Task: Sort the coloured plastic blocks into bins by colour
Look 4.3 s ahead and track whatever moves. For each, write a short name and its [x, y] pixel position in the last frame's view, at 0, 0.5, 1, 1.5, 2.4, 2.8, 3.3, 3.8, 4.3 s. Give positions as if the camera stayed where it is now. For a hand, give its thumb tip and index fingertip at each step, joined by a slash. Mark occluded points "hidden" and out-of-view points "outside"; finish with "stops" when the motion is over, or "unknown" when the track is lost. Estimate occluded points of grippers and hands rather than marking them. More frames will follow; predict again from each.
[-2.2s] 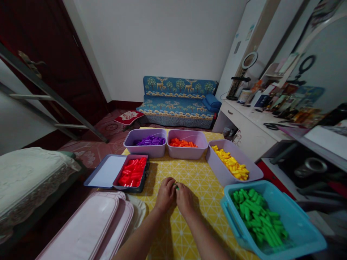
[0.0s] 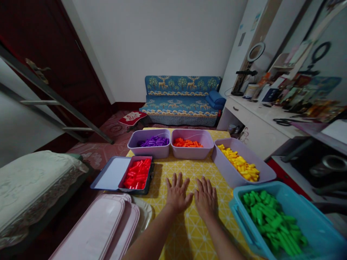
pink plastic lid: [91, 230] [91, 230] [91, 230] [91, 230] [91, 230] [91, 230] [91, 230] [67, 256] [136, 133]
right hand: [198, 191]/[198, 179] [197, 190]/[198, 179] [197, 190]/[198, 179] [197, 189]/[196, 179] [199, 151]/[200, 150] [198, 147]/[198, 150] [145, 197]/[140, 195] [112, 220]/[111, 221] [161, 164]/[158, 162]

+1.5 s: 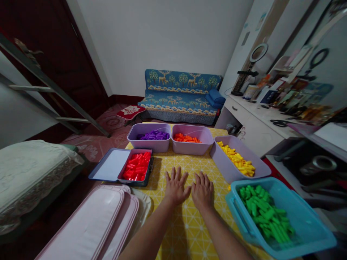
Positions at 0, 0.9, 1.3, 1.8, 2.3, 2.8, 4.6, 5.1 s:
pink plastic lid: [86, 223] [86, 223] [86, 223] [86, 223] [67, 242] [140, 121] hidden [198, 134]
right hand: [195, 183]/[195, 174] [198, 147]/[200, 147] [198, 143]/[198, 147] [145, 189]/[140, 187] [111, 210]/[110, 212] [164, 157]/[160, 155] unknown

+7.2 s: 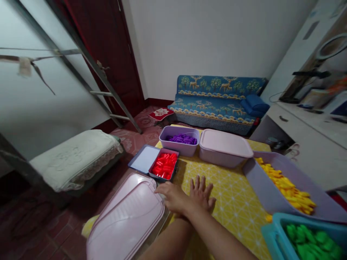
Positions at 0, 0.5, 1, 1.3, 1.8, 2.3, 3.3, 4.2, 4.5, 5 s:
pink plastic lid: [128, 222] [127, 218] [185, 155] [202, 183] [203, 186] [181, 137] [181, 135] [178, 131] stops
right hand: [164, 202]/[155, 193] [159, 206]/[158, 201] [206, 178]/[206, 170] [235, 187]/[233, 188] [239, 184]/[236, 180] [204, 149]/[204, 141] [192, 144]/[193, 140] [191, 142]/[194, 138] [189, 142]/[193, 139] [189, 145]/[192, 142]

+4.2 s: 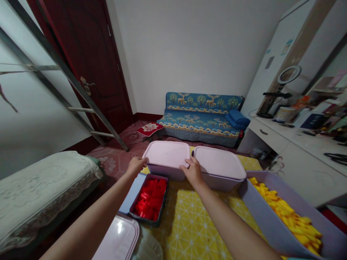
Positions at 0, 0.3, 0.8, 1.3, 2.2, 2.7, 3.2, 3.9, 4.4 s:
left hand: [148, 159]/[147, 166] [148, 159]/[146, 165] [150, 158]/[146, 158] [146, 159]/[147, 163] [148, 157]/[148, 161] [147, 156]/[147, 160] [147, 158]/[145, 157] [148, 158]/[149, 159] [147, 160]/[147, 162]
right hand: [182, 166]/[184, 160] [179, 166]/[184, 161] [180, 169]/[183, 166] [188, 159]/[188, 155] [191, 157]/[191, 154] [189, 159]/[190, 154] [188, 160]/[189, 155] [184, 171]/[188, 158] [183, 172]/[188, 157]

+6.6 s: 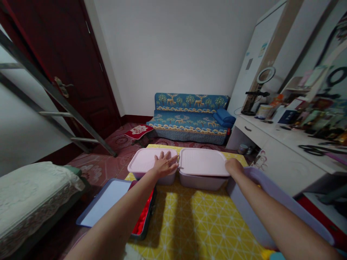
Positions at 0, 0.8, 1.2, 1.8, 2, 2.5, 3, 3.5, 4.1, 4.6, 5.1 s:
pink plastic lid: [74, 253] [74, 253] [74, 253] [74, 253] [74, 253] [74, 253] [74, 253] [74, 253] [74, 253] [74, 253] outside
left hand: [178, 165]/[178, 156] [180, 167]/[179, 157] [183, 171]/[180, 157] [183, 173]/[180, 157] [184, 172]/[179, 156] [183, 171]/[179, 155] [183, 181]/[180, 162] [184, 177]/[181, 162] [182, 176]/[180, 162] [154, 183]/[156, 170] outside

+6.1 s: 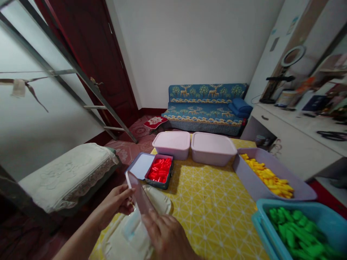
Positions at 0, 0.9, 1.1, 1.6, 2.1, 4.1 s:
pink plastic lid: [140, 198] [280, 172] [272, 172] stops
clear lid with blue handle: [133, 227] [133, 227] [133, 227] [133, 227] [143, 223] outside
left hand: [140, 190]/[134, 195] [181, 198]/[178, 206] [177, 203]/[175, 211] [173, 202]/[172, 208] [146, 201]/[142, 194] [271, 230]/[248, 207]
right hand: outside/[142, 216] [315, 180]/[309, 176] [302, 176]/[295, 172] [298, 174]/[292, 172] [299, 163]/[298, 157] outside

